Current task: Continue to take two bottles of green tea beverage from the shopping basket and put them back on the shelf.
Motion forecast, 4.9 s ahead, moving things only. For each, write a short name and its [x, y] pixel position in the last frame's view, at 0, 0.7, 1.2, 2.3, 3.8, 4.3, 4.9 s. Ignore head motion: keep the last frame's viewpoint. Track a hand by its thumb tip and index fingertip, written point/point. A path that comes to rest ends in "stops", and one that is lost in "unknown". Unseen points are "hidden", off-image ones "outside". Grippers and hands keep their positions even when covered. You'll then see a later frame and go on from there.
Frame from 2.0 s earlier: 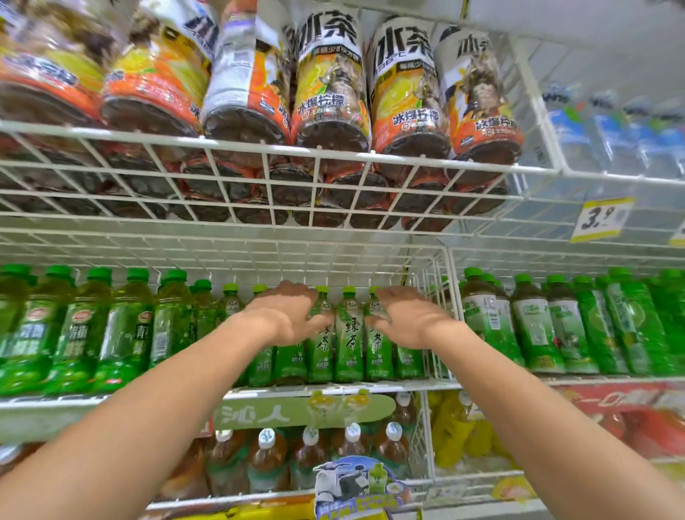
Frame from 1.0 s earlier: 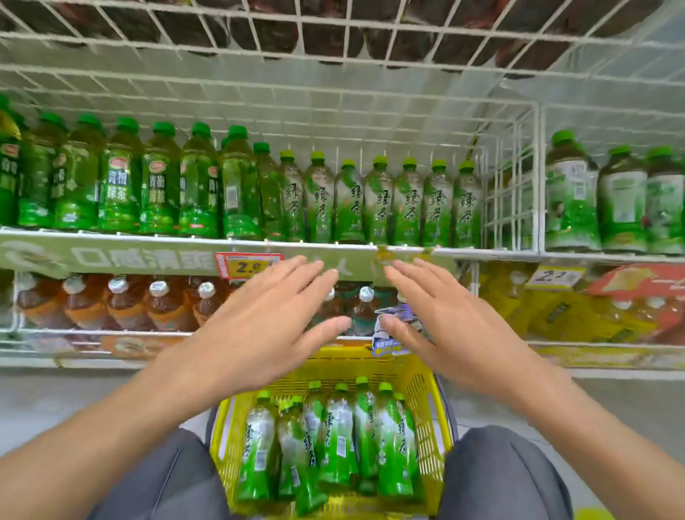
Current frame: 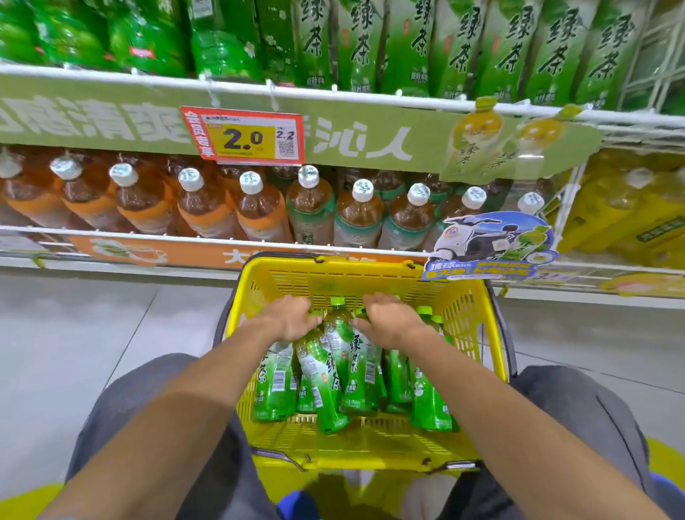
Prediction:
green tea bottle: [320, 381] [326, 379] [330, 381] outside [335, 46] [333, 49] [330, 61]
green tea bottle: [362, 370] [364, 384] [366, 386] outside [410, 1] outside [393, 8]
left hand: [319, 317]/[300, 323] [329, 338]/[325, 323] [350, 357]/[318, 326] outside outside outside outside
right hand: [355, 320]/[367, 301] [352, 350]/[358, 320] [350, 362]/[370, 315] outside outside outside outside

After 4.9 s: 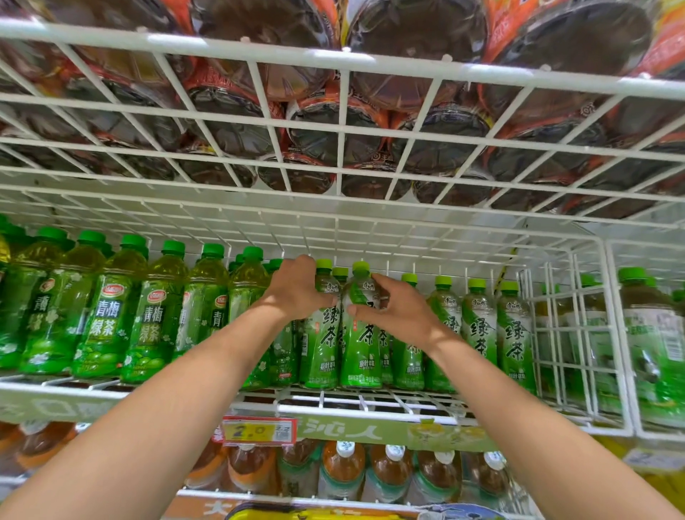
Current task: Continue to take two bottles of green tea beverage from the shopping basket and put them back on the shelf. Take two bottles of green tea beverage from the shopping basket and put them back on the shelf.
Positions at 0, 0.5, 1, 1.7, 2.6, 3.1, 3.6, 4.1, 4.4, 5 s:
left hand: [335, 298]/[314, 287] [333, 297]/[313, 288] [344, 304]/[318, 293] [332, 302]/[312, 289] [396, 444]/[380, 350] outside outside outside outside outside
right hand: [342, 309]/[363, 273] [347, 313]/[370, 271] [343, 313]/[362, 292] [349, 320]/[364, 293] [428, 443]/[431, 351] outside outside outside outside outside

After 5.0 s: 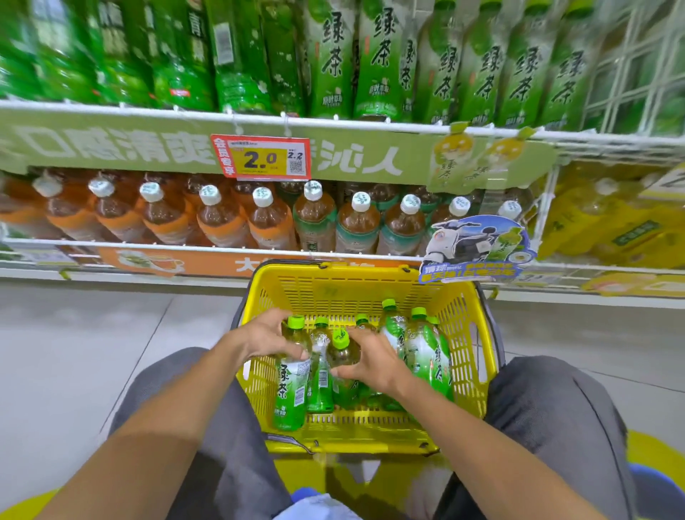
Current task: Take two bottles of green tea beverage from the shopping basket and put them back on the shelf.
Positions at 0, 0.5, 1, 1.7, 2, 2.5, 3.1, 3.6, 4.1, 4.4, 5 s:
green tea bottle: [292, 375] [320, 322] outside [469, 2] [456, 33] [438, 56] [436, 63] stops
green tea bottle: [344, 370] [369, 320] outside [525, 16] [507, 41] [491, 58] [487, 65] stops
left hand: [316, 356]/[292, 321] [339, 299]/[322, 275] outside outside [475, 1]/outside [458, 4]/outside outside outside [525, 93]/[489, 10] [450, 270]/[415, 176] [347, 332]/[321, 307]
right hand: [332, 372]/[350, 334] [345, 306]/[366, 279] outside outside [487, 11]/[493, 5] [471, 8]/[507, 2] outside/[504, 6] outside [569, 109]/[564, 25] [529, 266]/[516, 191] [383, 337]/[389, 304]

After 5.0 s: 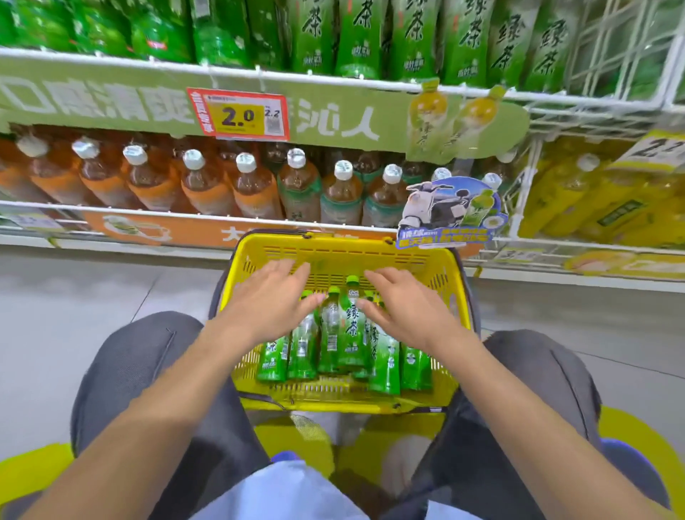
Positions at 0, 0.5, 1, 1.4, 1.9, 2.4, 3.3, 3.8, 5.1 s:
green tea bottle: [304, 343] [304, 343] [304, 343] [309, 345] [309, 344] [317, 299] [312, 274] [341, 318] outside
green tea bottle: [352, 325] [352, 325] [349, 314] [344, 339] [349, 341] [356, 297] [408, 287] [587, 354] outside
left hand: [323, 293]/[301, 272] [309, 296]/[293, 298] [321, 307]/[304, 301] [322, 325]/[313, 305] [327, 329]/[314, 301] [324, 276]/[310, 241] [321, 218]/[321, 155] [358, 289]/[341, 182] outside
right hand: [359, 300]/[368, 271] [341, 296]/[360, 295] [339, 298]/[359, 285] [330, 326]/[352, 313] [339, 324]/[362, 301] [340, 275]/[370, 240] [384, 219]/[425, 163] [499, 343]/[500, 180] outside

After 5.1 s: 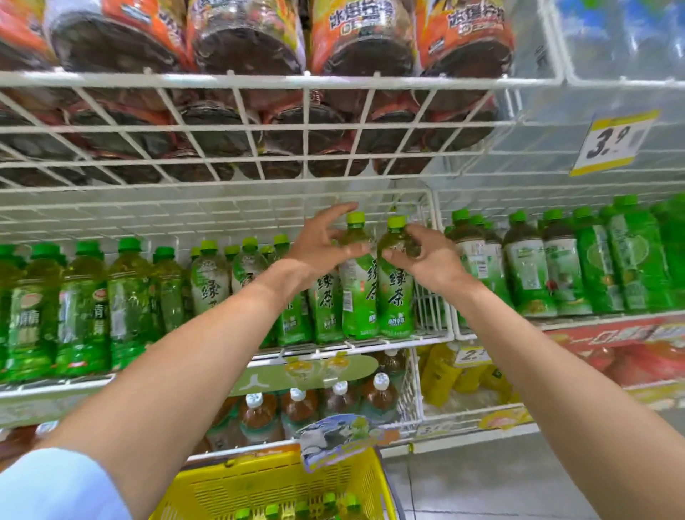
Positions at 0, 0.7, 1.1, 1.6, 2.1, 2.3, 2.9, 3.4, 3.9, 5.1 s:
green tea bottle: [359, 279] [360, 286] [358, 288] [359, 288] [357, 294] stops
left hand: [376, 247]/[363, 202] [365, 263]/[356, 227] [361, 264]/[353, 228] [359, 263]/[350, 241] [369, 279]/[359, 259] [369, 295]/[355, 263] [305, 444]/[287, 374] outside/[176, 475] outside outside
right hand: [383, 254]/[406, 226] [377, 254]/[387, 241] [375, 257]/[383, 247] [374, 255]/[384, 251] [383, 263]/[391, 249] [382, 286]/[396, 261] [322, 406]/[335, 334] [215, 491]/[235, 443] outside outside

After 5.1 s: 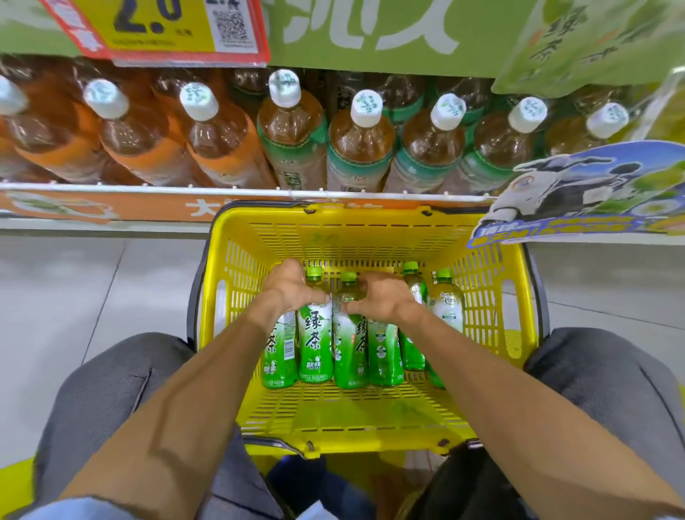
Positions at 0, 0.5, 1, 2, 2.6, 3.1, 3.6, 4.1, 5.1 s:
green tea bottle: [350, 332] [352, 338] [365, 339] hidden hidden hidden hidden outside outside
left hand: [328, 300]/[306, 290] [332, 323]/[315, 296] [325, 304]/[303, 277] unknown
right hand: [338, 308]/[361, 290] [344, 331]/[359, 296] [341, 317]/[384, 307] unknown

